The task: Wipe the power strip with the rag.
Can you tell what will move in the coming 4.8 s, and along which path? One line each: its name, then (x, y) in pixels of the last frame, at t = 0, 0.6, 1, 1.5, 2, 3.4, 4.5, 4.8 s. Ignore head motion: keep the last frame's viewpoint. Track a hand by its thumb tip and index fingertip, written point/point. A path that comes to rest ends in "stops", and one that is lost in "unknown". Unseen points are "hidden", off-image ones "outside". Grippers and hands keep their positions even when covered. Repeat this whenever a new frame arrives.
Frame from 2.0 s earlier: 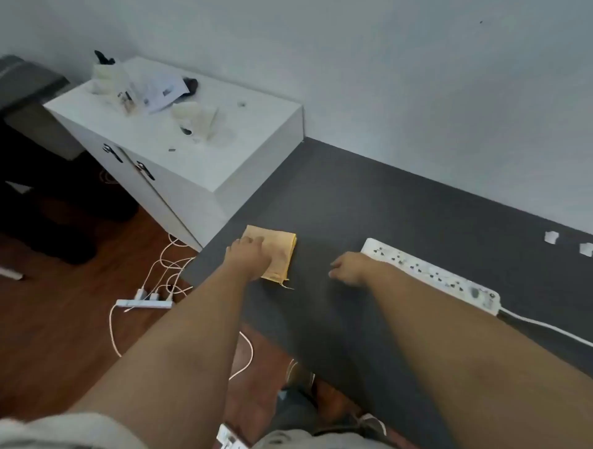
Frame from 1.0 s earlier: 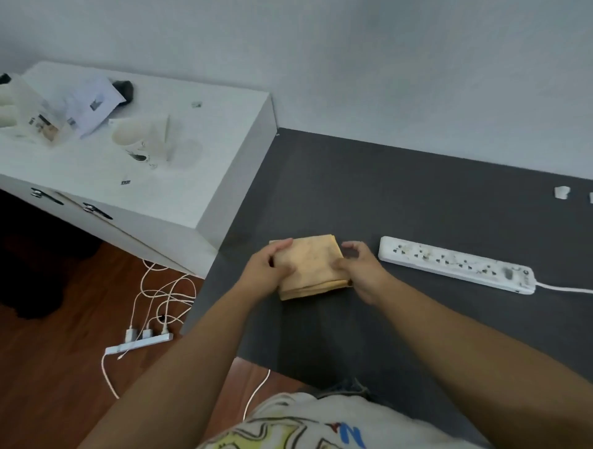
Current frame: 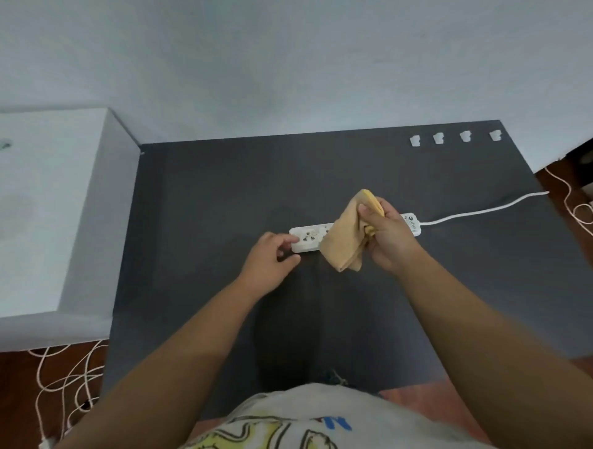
yellow rag: (350, 233) (309, 242) (316, 242) (328, 223) (312, 223) (300, 240) (345, 234) (329, 245)
white power strip with cable: (324, 236) (357, 229) (358, 229) (354, 230) (366, 228) stops
left hand: (298, 258)/(301, 241) (298, 249)/(292, 222) (296, 251)/(292, 222) (296, 251)/(291, 221) (296, 249)/(292, 220) (297, 251)/(291, 222) (316, 243)/(317, 217) (316, 244)/(316, 217)
right hand: (359, 206)/(359, 202) (311, 245)/(301, 242) (319, 243)/(308, 239) (332, 228)/(321, 218) (316, 230)/(302, 221) (305, 241)/(289, 234) (350, 239)/(337, 227) (334, 246)/(320, 237)

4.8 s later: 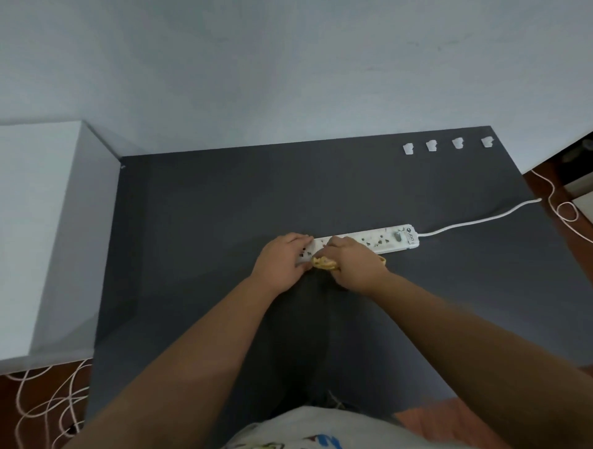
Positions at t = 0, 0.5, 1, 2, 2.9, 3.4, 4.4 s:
yellow rag: (325, 263) (344, 232) (337, 247) (355, 249) (388, 230) (376, 241) (367, 259)
white power strip with cable: (359, 242) (341, 248) (356, 243) (343, 248) (361, 244) (353, 245) (353, 245)
left hand: (311, 261)/(310, 233) (309, 263)/(307, 234) (310, 263)/(309, 235) (312, 263)/(310, 234) (327, 259)/(332, 230) stops
right hand: (331, 264)/(316, 255) (353, 237)/(342, 226) (344, 251)/(332, 236) (360, 257)/(353, 239) (392, 236)/(383, 224) (384, 247)/(369, 235) (372, 265)/(359, 250)

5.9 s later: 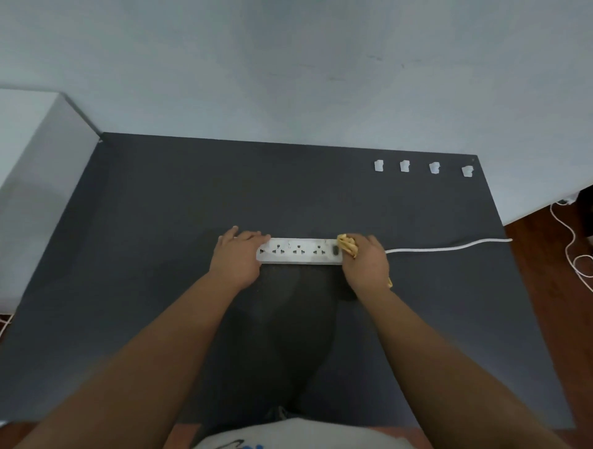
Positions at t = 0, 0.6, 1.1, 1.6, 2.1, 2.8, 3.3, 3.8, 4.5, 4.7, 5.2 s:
yellow rag: (347, 244) (348, 246) (342, 253) (338, 265) (379, 247) (399, 281) (415, 289) (419, 282) (454, 281) (459, 281) (499, 267)
white power strip with cable: (301, 251) (298, 251) (302, 252) (301, 252) (288, 252) (288, 252) (289, 252) (288, 253) (295, 253) stops
left hand: (257, 260)/(267, 231) (307, 262)/(312, 238) (305, 261)/(312, 239) (304, 262)/(312, 240) (304, 262)/(312, 240) (304, 262)/(312, 240) (304, 263)/(312, 241) (308, 263)/(312, 241) (388, 251)/(389, 253) (391, 252)/(393, 251) (401, 252)/(403, 253)
right hand: (349, 252)/(346, 239) (352, 252)/(346, 238) (348, 261)/(338, 246) (345, 269)/(328, 259) (379, 254)/(371, 239) (400, 255)/(397, 259) (425, 260)/(427, 261) (429, 252)/(428, 251) (456, 252)/(451, 254) (462, 249)/(458, 254) (507, 243)/(504, 246)

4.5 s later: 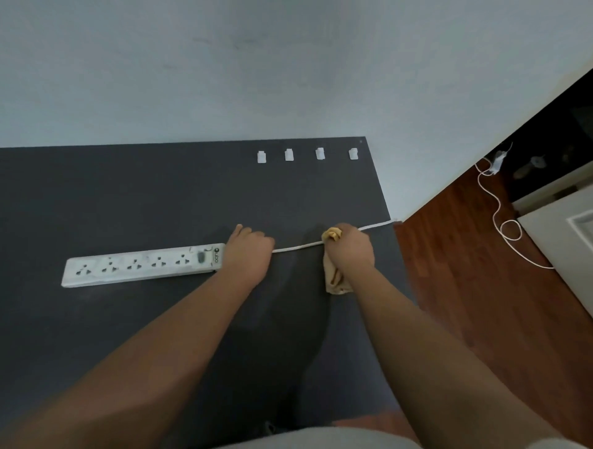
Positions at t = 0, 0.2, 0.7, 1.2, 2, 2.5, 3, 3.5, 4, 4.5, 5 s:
yellow rag: (334, 268) (340, 268) (381, 248) (371, 251) (330, 266) (290, 280) (241, 287) (223, 256) (198, 270) (147, 272) (110, 265)
white power strip with cable: (146, 264) (147, 264) (147, 266) (146, 265) (146, 266) (148, 265) (151, 264) (161, 263) (160, 263) (152, 265) (178, 263)
left hand: (260, 247)/(267, 249) (265, 248)/(271, 246) (278, 246)/(283, 247) (279, 246)/(283, 246) (283, 249)/(284, 243) (229, 272)/(220, 247) (179, 275)/(169, 245) (163, 275)/(158, 245) (150, 277)/(142, 240) (95, 290)/(91, 248) (70, 288)/(67, 247)
right hand: (333, 238)/(331, 242) (340, 235)/(337, 240) (386, 222)/(384, 226) (380, 226)/(377, 228) (323, 239)/(324, 235) (275, 253)/(280, 249) (233, 260)/(236, 254) (227, 256)/(215, 248) (193, 262)/(192, 255) (145, 265)/(148, 261) (110, 266)/(110, 257)

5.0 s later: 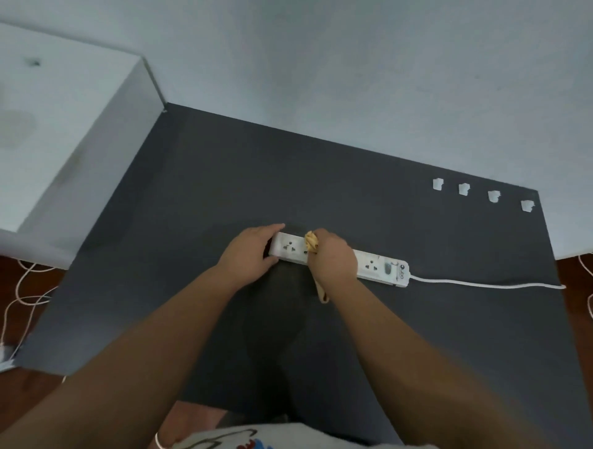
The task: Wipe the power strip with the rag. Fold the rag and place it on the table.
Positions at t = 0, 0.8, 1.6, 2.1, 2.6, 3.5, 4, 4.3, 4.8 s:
yellow rag: (312, 248) (314, 260) (254, 289) (172, 315) (135, 295) (117, 284) (102, 270) (130, 259) (108, 296)
white power strip with cable: (356, 263) (331, 257) (299, 288) stops
left hand: (277, 258)/(281, 221) (271, 259)/(275, 209) (245, 267)/(258, 260) (163, 302)/(174, 284) (90, 290)/(92, 265) (108, 299)/(26, 254) (54, 257)/(147, 252) (92, 267)/(76, 265) (73, 303)/(57, 269)
right hand: (314, 250)/(313, 241) (308, 260)/(301, 254) (264, 272)/(271, 244) (189, 282)/(189, 286) (192, 285)/(193, 271) (172, 246)/(218, 206) (97, 235)/(86, 146) (163, 222)/(152, 169) (174, 277)/(162, 276)

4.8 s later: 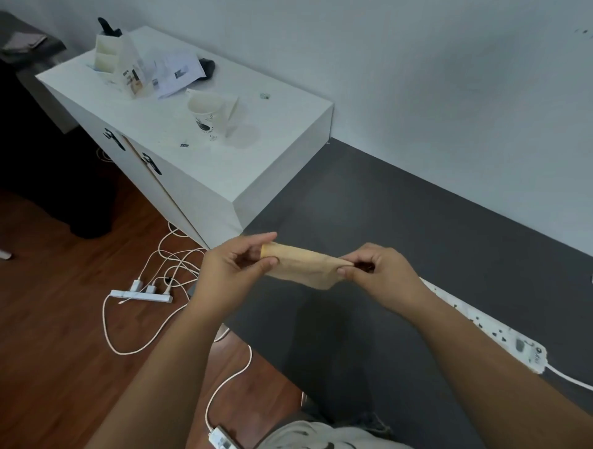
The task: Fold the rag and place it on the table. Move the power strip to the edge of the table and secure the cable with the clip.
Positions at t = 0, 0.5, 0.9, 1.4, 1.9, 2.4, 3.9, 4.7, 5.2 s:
yellow rag: (305, 265) (313, 266) (292, 288) (296, 296) (287, 285) (294, 285) hidden hidden hidden
white power strip with cable: (485, 324) (485, 324) (485, 324) (485, 324) (485, 324) (513, 318) (581, 209) outside outside
left hand: (276, 261)/(276, 235) (283, 254)/(284, 256) (272, 242)/(272, 242) (291, 280)/(294, 261) (316, 309)/(308, 276) (419, 312)/(426, 280) (465, 220)/(475, 200) (561, 281)/(577, 253) outside
right hand: (338, 269)/(332, 265) (350, 259)/(348, 261) (324, 274)/(323, 280) (322, 292)/(324, 276) (335, 299)/(333, 273) (515, 352)/(524, 330) outside outside outside

